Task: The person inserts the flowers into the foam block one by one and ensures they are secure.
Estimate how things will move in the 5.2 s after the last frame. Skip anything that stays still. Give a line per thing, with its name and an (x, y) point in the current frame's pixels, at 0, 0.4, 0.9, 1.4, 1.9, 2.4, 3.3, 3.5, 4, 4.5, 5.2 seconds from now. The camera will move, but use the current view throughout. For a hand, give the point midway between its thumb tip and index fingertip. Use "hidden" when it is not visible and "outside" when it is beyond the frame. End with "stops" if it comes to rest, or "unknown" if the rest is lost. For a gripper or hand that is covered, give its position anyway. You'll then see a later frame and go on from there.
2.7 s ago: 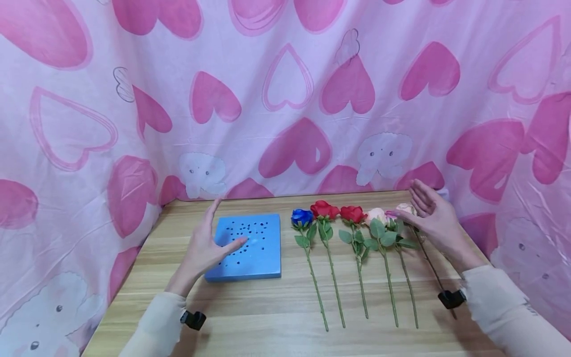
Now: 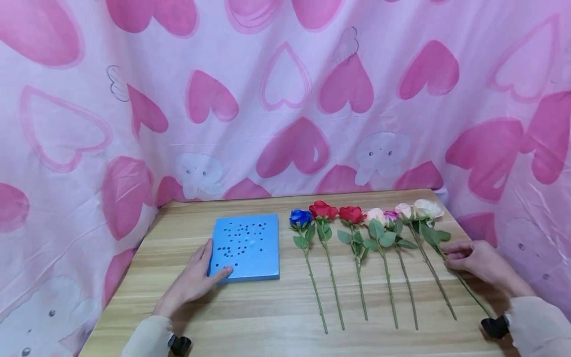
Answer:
white rose: (443, 255) (445, 253) (444, 233) (438, 207) (411, 187) (378, 172) (327, 161) (317, 158) (294, 159) (270, 163) (249, 170)
right hand: (448, 257) (453, 257) (450, 241) (439, 222) (409, 204) (377, 189) (328, 177) (319, 175) (297, 176) (272, 180) (251, 186)

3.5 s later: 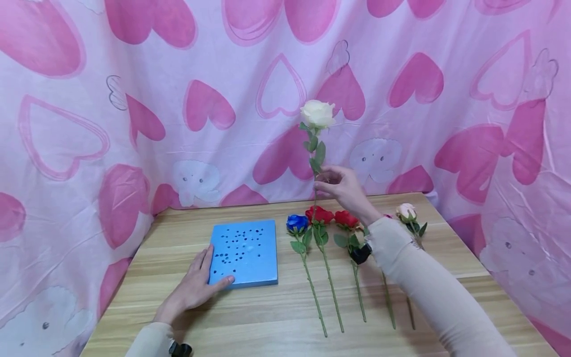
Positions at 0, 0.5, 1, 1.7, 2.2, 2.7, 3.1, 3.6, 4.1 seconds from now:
white rose: (316, 161) (295, 163) (272, 167) (250, 175) (240, 177) (227, 181) (222, 182) stops
right hand: (315, 179) (294, 180) (270, 185) (249, 191) (240, 193) (227, 199) (220, 199) stops

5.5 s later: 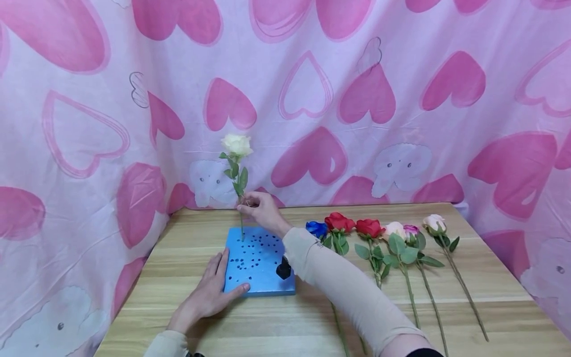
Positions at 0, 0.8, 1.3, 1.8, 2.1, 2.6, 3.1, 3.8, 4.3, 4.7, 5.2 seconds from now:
right hand: (235, 207) (236, 211) (242, 203) (258, 195) (270, 191) (294, 187) (324, 177) (367, 171) (422, 182) (461, 192) (467, 213)

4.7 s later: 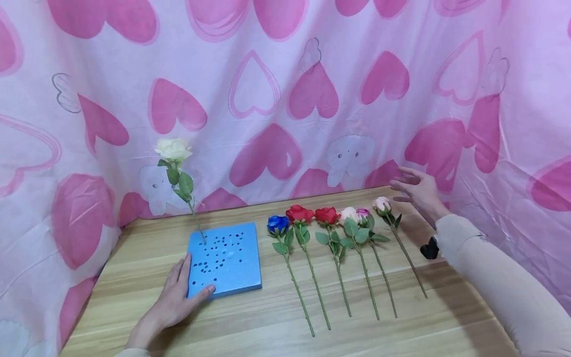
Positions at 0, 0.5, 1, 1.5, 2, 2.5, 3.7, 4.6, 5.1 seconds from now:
pale pink rose: (401, 245) (401, 245) (401, 245) (401, 245) (401, 245) (401, 247) (402, 245) (399, 234) (397, 216)
right hand: (398, 175) (405, 193) (405, 214) (404, 227) (404, 235) (404, 242) (402, 243) (402, 235) (400, 224)

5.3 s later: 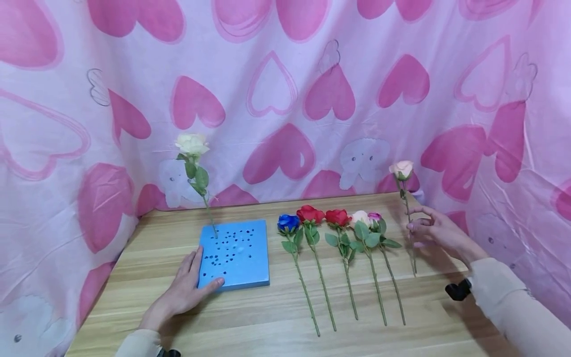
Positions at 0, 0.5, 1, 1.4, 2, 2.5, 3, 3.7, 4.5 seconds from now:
pale pink rose: (409, 214) (402, 193) (387, 178) (371, 175) (348, 174) (333, 172) (318, 170) (296, 170) (271, 173)
right hand: (411, 222) (403, 201) (386, 189) (370, 185) (348, 184) (334, 183) (318, 181) (296, 182) (270, 187)

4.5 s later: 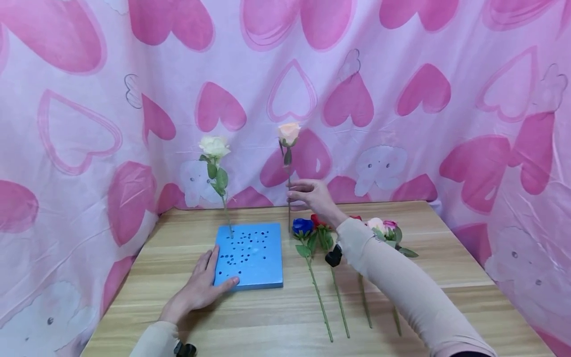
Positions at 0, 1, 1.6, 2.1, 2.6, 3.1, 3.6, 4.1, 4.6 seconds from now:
pale pink rose: (289, 177) (260, 181) (251, 186) (244, 187) (241, 189) (242, 191) (245, 191) (250, 190) (244, 191)
right hand: (287, 189) (258, 193) (248, 197) (243, 197) (239, 200) (240, 204) (244, 203) stops

